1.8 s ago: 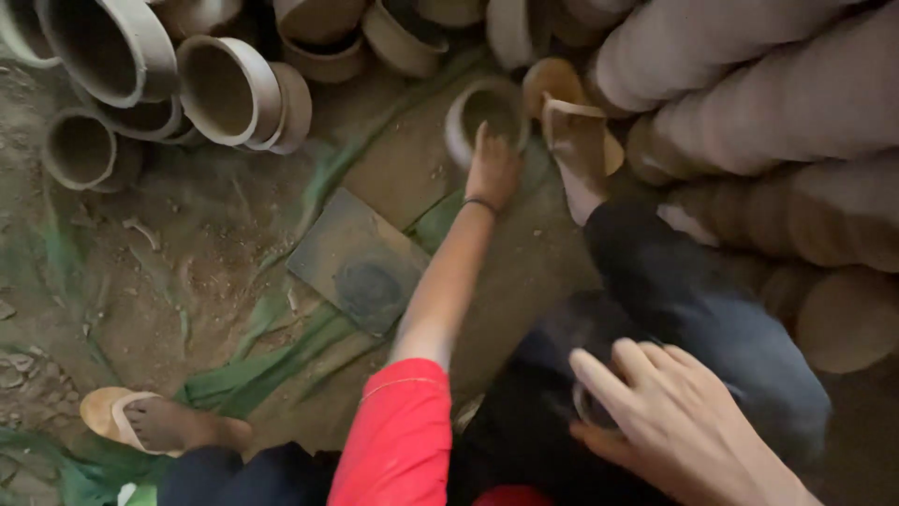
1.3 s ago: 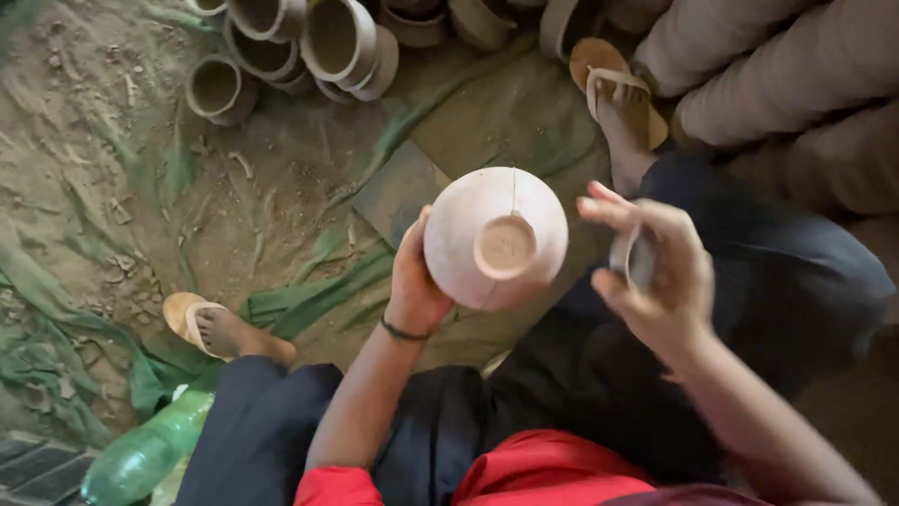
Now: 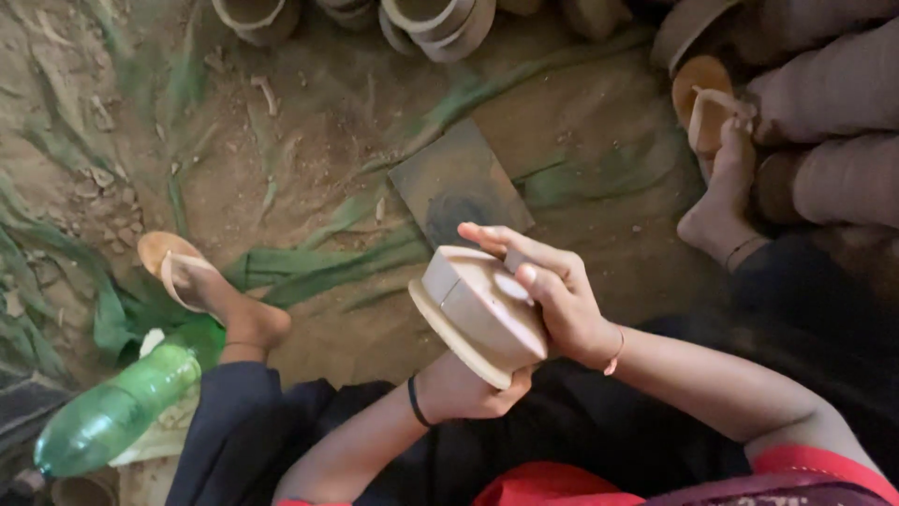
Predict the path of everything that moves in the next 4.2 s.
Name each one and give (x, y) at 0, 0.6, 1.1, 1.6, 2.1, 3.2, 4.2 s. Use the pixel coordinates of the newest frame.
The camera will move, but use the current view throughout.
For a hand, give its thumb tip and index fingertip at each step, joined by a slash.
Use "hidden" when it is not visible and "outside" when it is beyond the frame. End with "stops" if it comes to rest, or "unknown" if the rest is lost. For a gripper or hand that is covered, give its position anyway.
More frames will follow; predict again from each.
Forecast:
unfired clay pot: (480, 315) (473, 265) (481, 327) (520, 352) (505, 313) (487, 335) (515, 307)
ring-shaped scraping tool: (520, 267) (531, 237) (604, 376) (571, 336) (590, 268) (613, 395) hidden
left hand: (524, 372)/(542, 360) (499, 354)/(501, 261) (546, 413)/(526, 285) (556, 403)/(578, 349) (525, 440)/(543, 333) (537, 454)/(538, 323) (543, 399)/(548, 303)
right hand: (519, 273)/(484, 234) (531, 243)/(499, 176) (581, 427)/(544, 368) (587, 392)/(525, 294) (639, 276)/(531, 201) (619, 425)/(573, 326) (568, 218)/(505, 186)

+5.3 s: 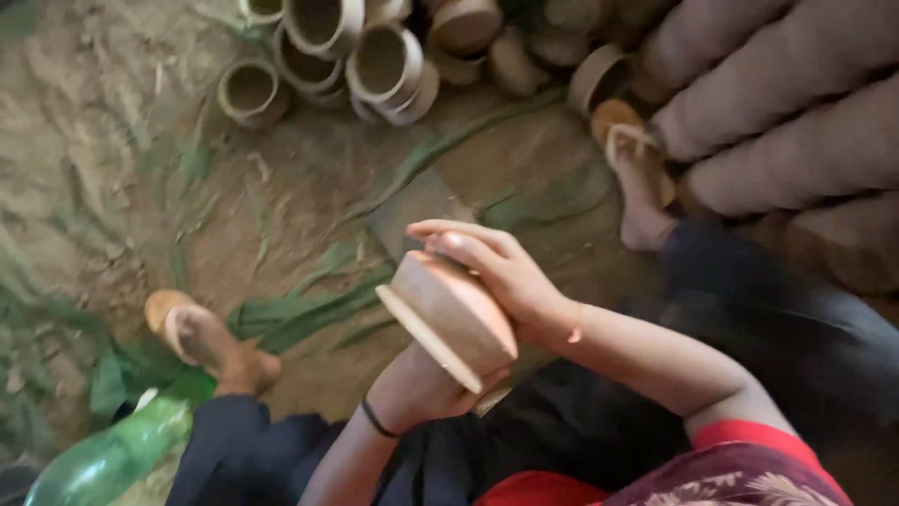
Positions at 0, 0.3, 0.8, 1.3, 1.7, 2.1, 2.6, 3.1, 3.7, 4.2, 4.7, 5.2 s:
unfired clay pot: (449, 320) (417, 290) (409, 266) (451, 251) (421, 235) (419, 228) (483, 241) (504, 224) (448, 285) (453, 286) (449, 284) (401, 246)
ring-shaped scraping tool: hidden (465, 256) (468, 298) (462, 257) (459, 233) (469, 190) (473, 165) (598, 174) (513, 324) (509, 345) (505, 340) (494, 334)
left hand: (498, 381)/(506, 343) (485, 364)/(489, 308) (456, 338)/(475, 262) (496, 324)/(495, 296) (480, 287)/(479, 239) (478, 286)/(480, 274) (495, 312)/(503, 272) (454, 273)/(467, 269) (437, 321)/(420, 332) (437, 348)/(422, 340) (431, 344)/(418, 337) (337, 294)/(346, 281)
right hand: (447, 243)/(415, 233) (447, 272)/(426, 219) (456, 334)/(424, 264) (478, 195)/(433, 213) (465, 236)/(443, 195) (482, 192)/(444, 188) (486, 173)/(453, 169) (572, 179)/(588, 107) (463, 317)/(502, 247) (462, 329)/(488, 274) (454, 333)/(481, 273) (464, 328)/(477, 271)

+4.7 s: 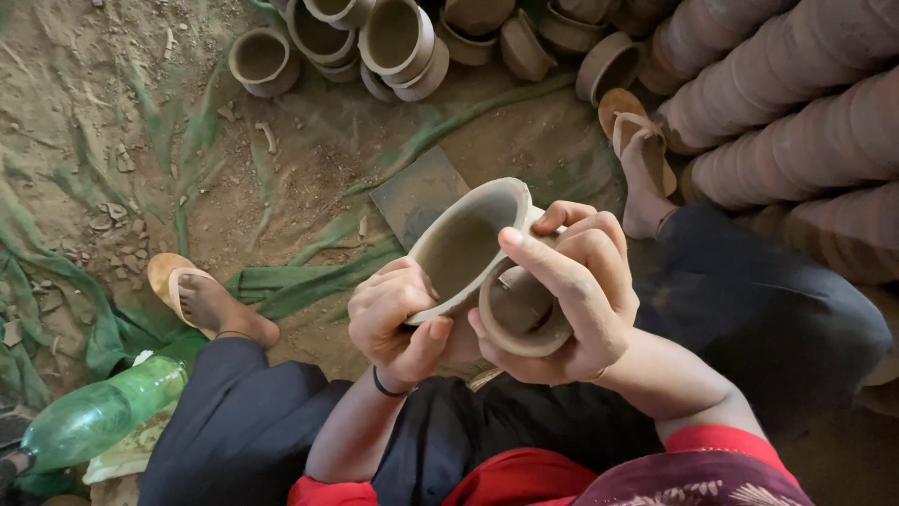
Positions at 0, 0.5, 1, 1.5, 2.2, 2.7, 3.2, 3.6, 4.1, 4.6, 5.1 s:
unfired clay pot: (469, 256) (418, 225) (433, 254) (431, 248) (430, 229) (445, 242) (428, 233) (457, 240) (472, 245) (470, 239) (464, 237)
ring-shaped scraping tool: (525, 306) (512, 304) (516, 316) (494, 290) (510, 296) (493, 293) (491, 322) (498, 314) (502, 290) (506, 266) (488, 286)
left hand: (448, 316)/(432, 313) (354, 267)/(361, 257) (395, 299)/(385, 302) (424, 307)/(403, 313) (369, 255)/(366, 281) (370, 267)/(389, 255) (317, 241)/(374, 218) (406, 271)/(390, 269) (419, 282)/(418, 277) (437, 247)/(430, 287) (441, 274)/(435, 309)
right hand: (473, 302)/(508, 237) (481, 301)/(501, 240) (473, 348)/(495, 250) (451, 313)/(487, 228) (486, 312)/(500, 231) (456, 310)/(496, 231) (454, 320)/(491, 270) (460, 292)/(502, 257) (510, 176)/(493, 177) (485, 282)/(525, 198) (460, 285)/(479, 229)

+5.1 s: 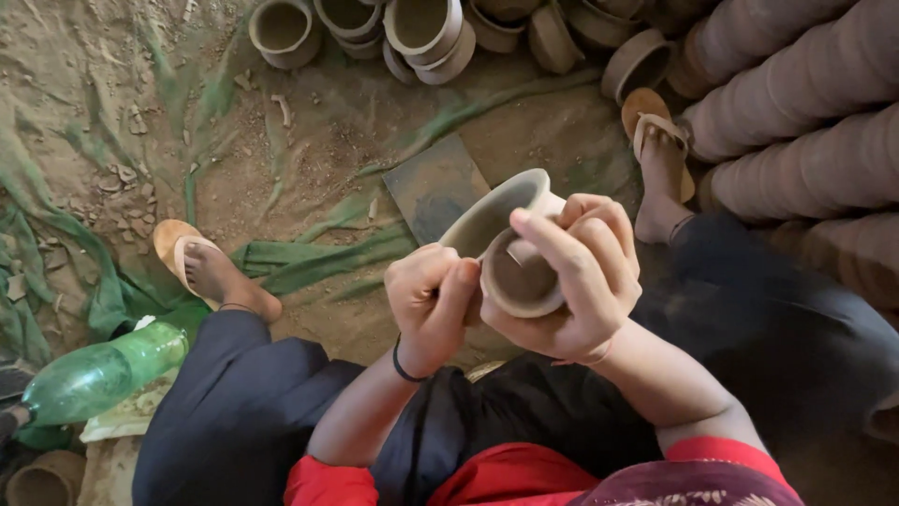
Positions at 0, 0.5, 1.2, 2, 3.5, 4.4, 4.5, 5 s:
unfired clay pot: (500, 222) (485, 225) (470, 237) (472, 220) (505, 236) (462, 223) (450, 223) (515, 271)
ring-shaped scraping tool: (525, 273) (514, 267) (532, 316) (510, 283) hidden (489, 264) (486, 260) (523, 199)
left hand: (472, 259)/(462, 294) (466, 252)/(452, 286) (427, 247)/(411, 283) (441, 254)/(432, 279) (479, 281)/(454, 274) (421, 229)/(486, 202) (420, 236)/(482, 201) (535, 349)/(510, 318)
right hand: (494, 270)/(524, 214) (481, 261)/(507, 209) (485, 318)/(517, 258) (482, 288)/(513, 229) (570, 171)/(535, 165) (458, 282)/(485, 226) (457, 279)/(487, 218) (524, 210)/(512, 194)

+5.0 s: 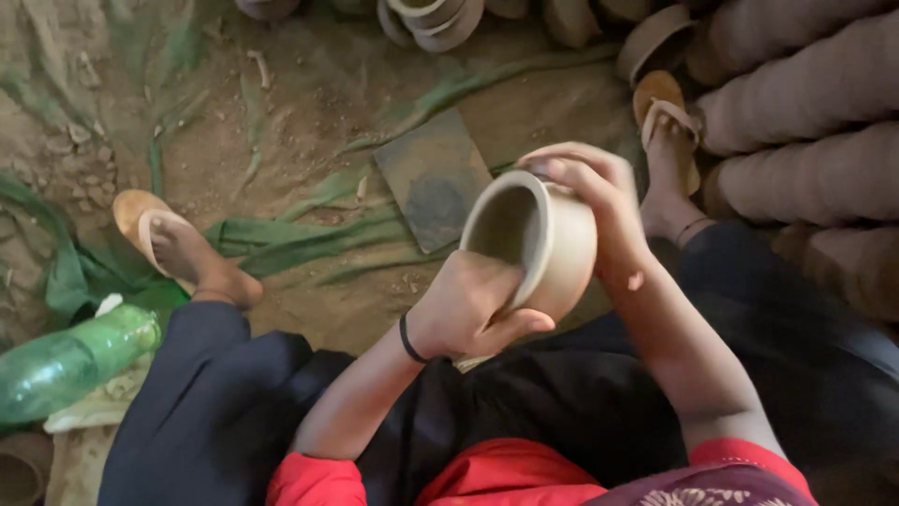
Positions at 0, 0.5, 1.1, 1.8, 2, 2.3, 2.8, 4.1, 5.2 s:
unfired clay pot: (528, 247) (502, 242) (493, 224) (468, 197) (473, 196) (474, 199) (469, 193) (484, 213) (468, 197)
ring-shaped scraping tool: (542, 169) (516, 201) (502, 181) (493, 168) (496, 181) (501, 199) (508, 228) hidden (425, 158)
left hand: (545, 332)/(519, 297) (470, 186)/(522, 204) (521, 273)/(495, 261) (491, 225)/(489, 224) (492, 227)/(494, 222) (486, 229)/(498, 218) (495, 218)/(493, 213) (501, 238)/(512, 229) (434, 176)/(432, 158)
right hand: (543, 181)/(530, 161) (510, 203)/(507, 173) (525, 162)/(517, 164) (504, 158)/(494, 151) (454, 143)/(445, 144) (430, 214)/(420, 210) (510, 223)/(515, 206) (442, 229)/(431, 229) (419, 163)/(419, 140)

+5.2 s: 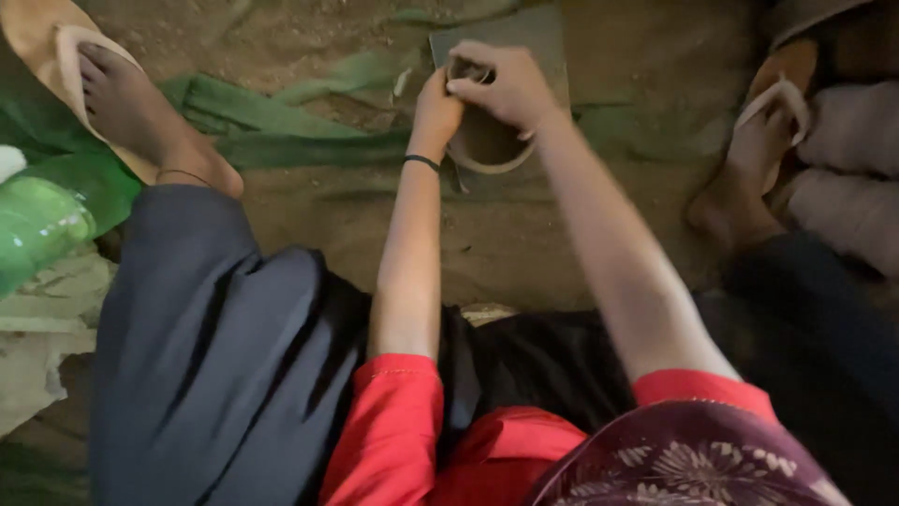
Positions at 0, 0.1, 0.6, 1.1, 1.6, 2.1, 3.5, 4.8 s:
unfired clay pot: (492, 129) (484, 122) (474, 102) (487, 111) (610, 234) (592, 248) (883, 309) (798, 343)
ring-shaped scraping tool: (471, 70) (479, 63) (502, 168) (619, 120) (688, 204) (652, 250) hidden hidden
left hand: (457, 90)/(459, 62) (461, 84)/(460, 62) (450, 126)/(424, 107) (502, 112)/(493, 118) (599, 139)/(577, 188) (577, 181)/(562, 174) outside outside
right hand: (462, 76)/(467, 40) (471, 84)/(471, 43) (512, 170)/(520, 152) (640, 119)/(626, 94) (655, 216)/(665, 162) (624, 266)/(614, 231) (850, 331)/(850, 284) (790, 393)/(770, 381)

